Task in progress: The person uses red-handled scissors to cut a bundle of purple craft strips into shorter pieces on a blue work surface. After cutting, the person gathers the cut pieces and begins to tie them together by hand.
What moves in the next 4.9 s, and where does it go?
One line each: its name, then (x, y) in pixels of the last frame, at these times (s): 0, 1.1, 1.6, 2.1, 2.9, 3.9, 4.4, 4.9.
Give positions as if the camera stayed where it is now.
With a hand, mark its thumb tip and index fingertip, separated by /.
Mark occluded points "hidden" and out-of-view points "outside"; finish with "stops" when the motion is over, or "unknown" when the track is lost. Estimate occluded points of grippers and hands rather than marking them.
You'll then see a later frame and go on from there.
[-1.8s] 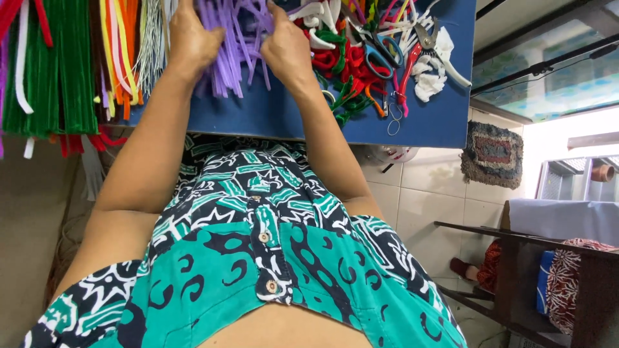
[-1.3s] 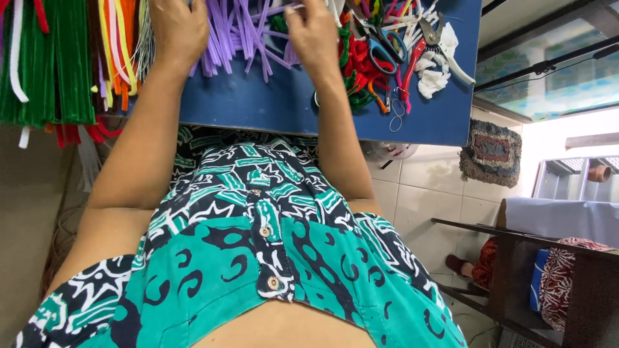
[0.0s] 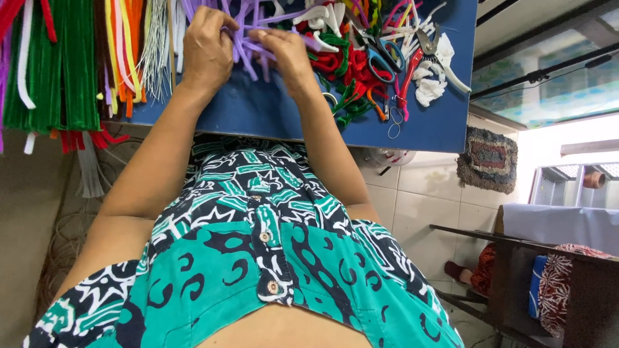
folded purple pipe cleaner bundle: (242, 37) (229, 16) (236, 8) (252, 5) (253, 32) (230, 31) (193, 34) (197, 36)
left hand: (220, 27)/(234, 25) (244, 13)/(243, 1) (249, 19)/(242, 9) (247, 3)/(255, 3) (266, 32)/(238, 13) (259, 45)/(261, 48) (196, 12)/(206, 5) (201, 10)/(216, 5)
right hand: (259, 34)/(250, 33) (273, 2)/outside (266, 3)/(264, 3) outside (282, 26)/(290, 41) (273, 42)/(278, 57) (253, 32)/(250, 24) (259, 10)/(260, 14)

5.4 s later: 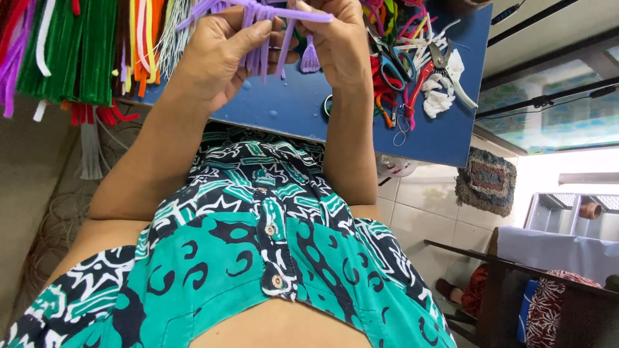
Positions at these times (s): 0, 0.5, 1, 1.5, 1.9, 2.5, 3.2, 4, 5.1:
folded purple pipe cleaner bundle: (259, 27) (266, 35) (262, 31) (247, 14) (246, 12) (248, 12) (252, 27) (251, 27) (230, 8)
single purple pipe cleaner strip: (287, 41) (283, 24) (293, 14) (288, 3) (284, 1) hidden hidden hidden hidden
left hand: (270, 25)/(281, 20) (277, 36)/(292, 34) (278, 34)/(283, 34) (269, 14)/(271, 27) (267, 14)/(259, 38) outside (270, 37)/(280, 25) (273, 30)/(276, 27) outside/(245, 1)
right hand: (301, 8)/(301, 11) (293, 13)/(289, 9) (309, 4)/(301, 6) (298, 4)/(302, 1) (301, 1)/(304, 8) (266, 33)/(268, 41) (278, 24)/(282, 27) outside (279, 43)/(276, 41)

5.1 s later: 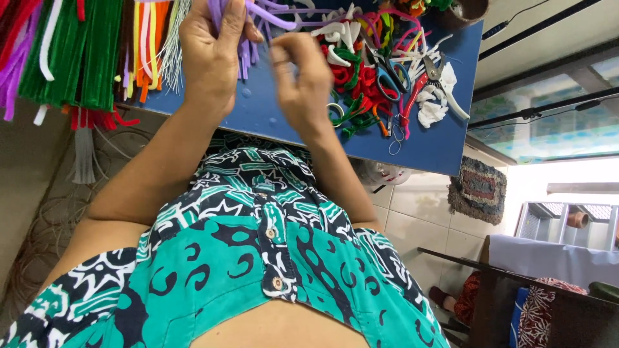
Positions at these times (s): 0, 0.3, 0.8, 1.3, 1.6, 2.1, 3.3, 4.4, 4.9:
folded purple pipe cleaner bundle: (232, 17) (265, 39) (263, 96) (252, 82) (242, 69) (249, 20) (284, 38) (292, 75) (298, 80)
small purple pipe cleaner petal: (308, 63) (308, 63) (308, 63) (307, 65) (312, 64) (318, 38) (313, 61) (290, 54) (290, 54)
left hand: (242, 4)/(247, 11) (289, 48)/(289, 23) (271, 105)/(272, 117) (258, 84)/(267, 96) (251, 74)/(262, 84) (261, 29)/(276, 33) (306, 44)/(305, 41) (310, 95)/(309, 108) (317, 100)/(307, 116)
right hand: (279, 52)/(277, 49) (288, 46)/(297, 45) (279, 89)/(285, 99) (318, 56)/(302, 45) (316, 61)/(312, 54) (317, 54)/(315, 40) (321, 53)/(319, 72) (315, 63)/(322, 73) (322, 73)/(320, 78)

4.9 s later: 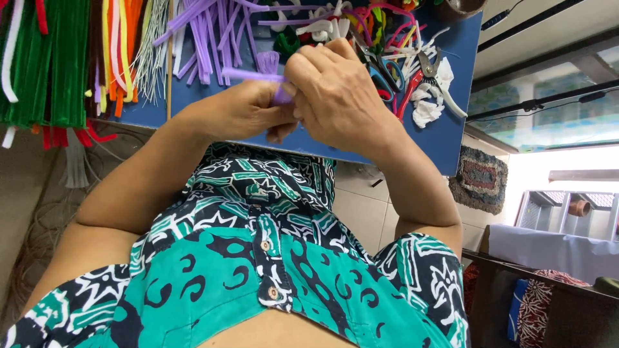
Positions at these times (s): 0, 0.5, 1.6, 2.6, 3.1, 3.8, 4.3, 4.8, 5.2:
folded purple pipe cleaner bundle: (280, 89) (283, 66) (268, 62) (259, 59) (270, 80) (282, 83) (284, 97) (274, 98) (276, 70)
left hand: (302, 109)/(292, 125) (293, 85)/(300, 100) (283, 73)/(290, 84) (273, 74)/(271, 93) (275, 101)/(281, 107) (278, 102)/(277, 114) (284, 110)/(281, 127) (286, 99)/(287, 117) (273, 87)/(276, 102)
right hand: (305, 82)/(303, 88) (321, 71)/(324, 70) (287, 59)/(285, 63) (260, 41)/(254, 27) (282, 55)/(266, 64) (307, 36)/(290, 36) (272, 84)/(306, 91) (280, 72)/(289, 78) (301, 46)/(302, 39)

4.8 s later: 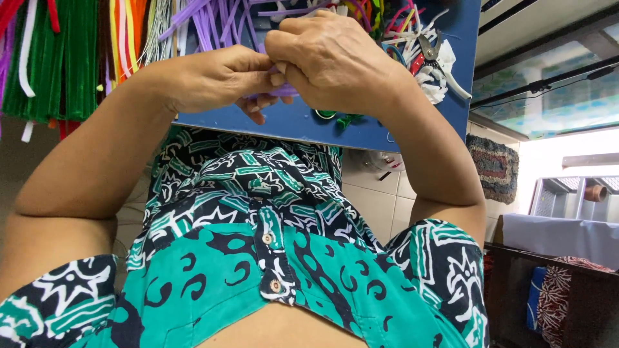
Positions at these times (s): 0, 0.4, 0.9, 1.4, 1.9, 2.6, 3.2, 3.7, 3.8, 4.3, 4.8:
folded purple pipe cleaner bundle: (278, 85) (278, 58) (281, 72) (281, 93) (277, 84) (279, 104) (277, 105) (283, 74) (287, 65) (281, 62) (287, 46)
left hand: (289, 85)/(291, 104) (276, 74)/(280, 90) (289, 93)/(296, 104) (293, 101)/(300, 115) (285, 95)/(291, 111) (292, 114)/(298, 130) (292, 102)/(285, 129) (298, 76)/(297, 98) (300, 70)/(296, 86) (299, 59)/(292, 83) (304, 50)/(308, 63)
right hand: (282, 59)/(290, 64) (301, 28)/(302, 22) (297, 72)/(286, 53) (297, 86)/(284, 73) (299, 88)/(296, 73) (300, 105)/(295, 99) (304, 95)/(282, 82) (300, 71)/(286, 65) (306, 58)/(289, 46) (298, 69)/(279, 38) (314, 44)/(298, 26)

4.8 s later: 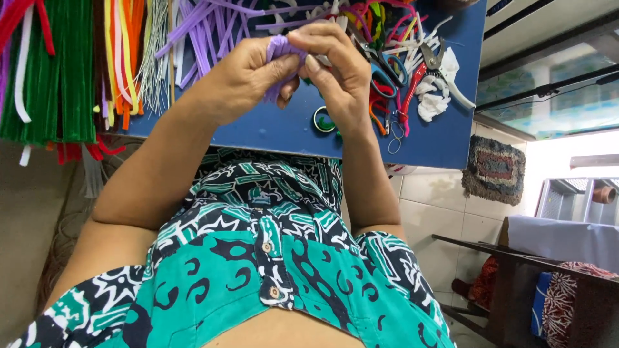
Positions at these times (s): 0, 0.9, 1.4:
folded purple pipe cleaner bundle: (282, 58) (272, 39) (276, 43)
left hand: (300, 61)/(304, 74) (286, 31)/(301, 35) (270, 27)/(297, 38)
right hand: (309, 57)/(292, 39) (286, 48)/(271, 37) (272, 62)/(271, 34)

